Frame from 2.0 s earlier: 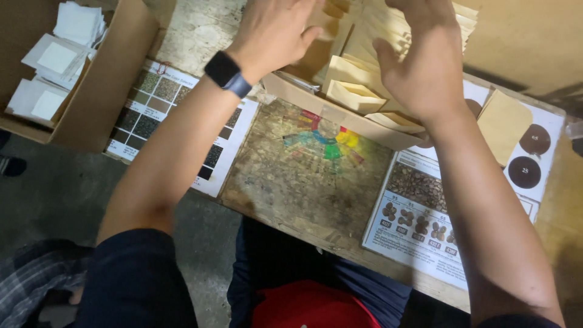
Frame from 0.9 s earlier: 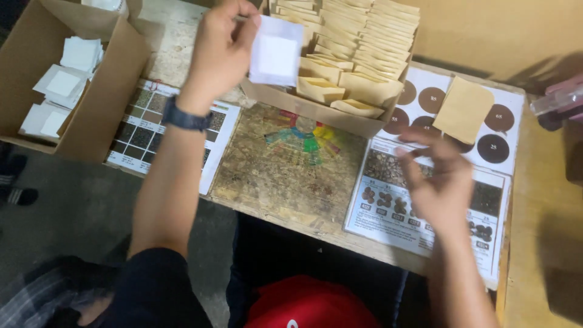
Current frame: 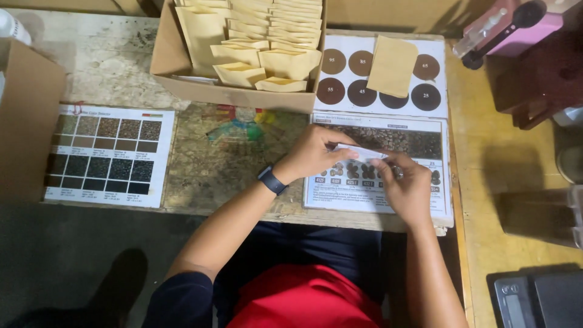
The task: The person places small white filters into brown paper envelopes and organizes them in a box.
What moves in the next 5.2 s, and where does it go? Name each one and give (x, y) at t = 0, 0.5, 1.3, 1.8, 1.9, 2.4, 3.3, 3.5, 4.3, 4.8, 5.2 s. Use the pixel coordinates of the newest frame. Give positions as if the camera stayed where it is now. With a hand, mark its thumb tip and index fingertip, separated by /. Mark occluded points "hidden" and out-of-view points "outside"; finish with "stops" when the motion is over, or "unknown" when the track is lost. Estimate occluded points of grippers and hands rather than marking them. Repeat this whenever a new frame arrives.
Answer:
small white filter: (361, 153) (359, 158) (356, 147) (365, 142) stops
brown paper envelope: (393, 67) (393, 67) (393, 67) (391, 63) (392, 64) (393, 65) (346, 138) (345, 151) (358, 162) (366, 167) (362, 158)
left hand: (357, 153)/(358, 148) (369, 152)/(373, 149) (353, 142)/(348, 111) (347, 136)/(348, 122) (347, 135)/(349, 122) (348, 134)/(351, 124) (355, 151)/(359, 105) (349, 164)/(362, 128) (356, 178)/(377, 139) (353, 177)/(379, 141) (350, 172)/(375, 139)
right hand: (372, 162)/(378, 156) (381, 159)/(380, 155) (389, 142)/(405, 134) (390, 90)/(392, 82) (390, 95)/(392, 85) (403, 83)/(402, 84) (359, 140)/(348, 140) (354, 153)/(344, 153) (371, 163)/(365, 165) (383, 171)/(372, 167) (379, 161)/(376, 156)

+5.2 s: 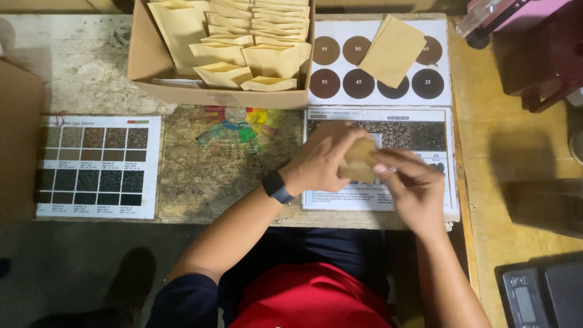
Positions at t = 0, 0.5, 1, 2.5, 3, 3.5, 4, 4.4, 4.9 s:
small white filter: (374, 142) (369, 149) (412, 147) (390, 169) (388, 169) (390, 159) (387, 158) (390, 155) (396, 151)
brown paper envelope: (358, 160) (342, 139) (344, 143) (355, 159) (356, 158) (356, 157) (353, 158) (358, 151) (362, 118)
left hand: (348, 172)/(371, 138) (333, 158)/(349, 116) (335, 161)/(353, 118) (339, 169)/(362, 136) (339, 168)/(358, 139) (342, 167)/(360, 137) (343, 171)/(364, 140) (358, 171)/(377, 116) (379, 162)/(323, 88)
right hand: (376, 162)/(373, 157) (360, 165)/(367, 137) (406, 154)/(415, 133) (382, 153)/(379, 150) (381, 150)/(376, 147) (376, 150)/(384, 146) (377, 154)/(386, 139) (381, 154)/(388, 143) (395, 149)/(393, 136)

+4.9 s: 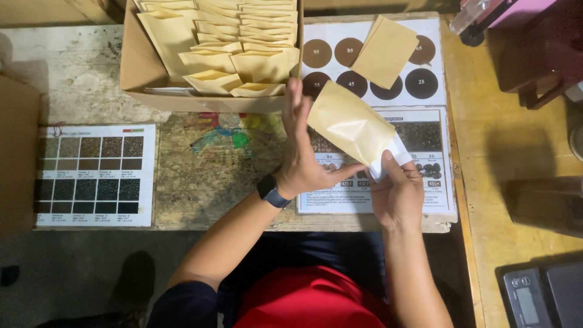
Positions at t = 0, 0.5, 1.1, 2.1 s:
small white filter: (386, 155) (343, 178) (347, 178) hidden
brown paper envelope: (351, 123) (317, 134) (328, 137) (342, 156)
left hand: (369, 167)/(308, 95) (340, 156)/(354, 109) (348, 172)/(375, 131) (356, 175)/(376, 140)
right hand: (387, 152)/(385, 138) (346, 170)/(346, 163) (343, 173)/(345, 158) (341, 170)/(344, 160)

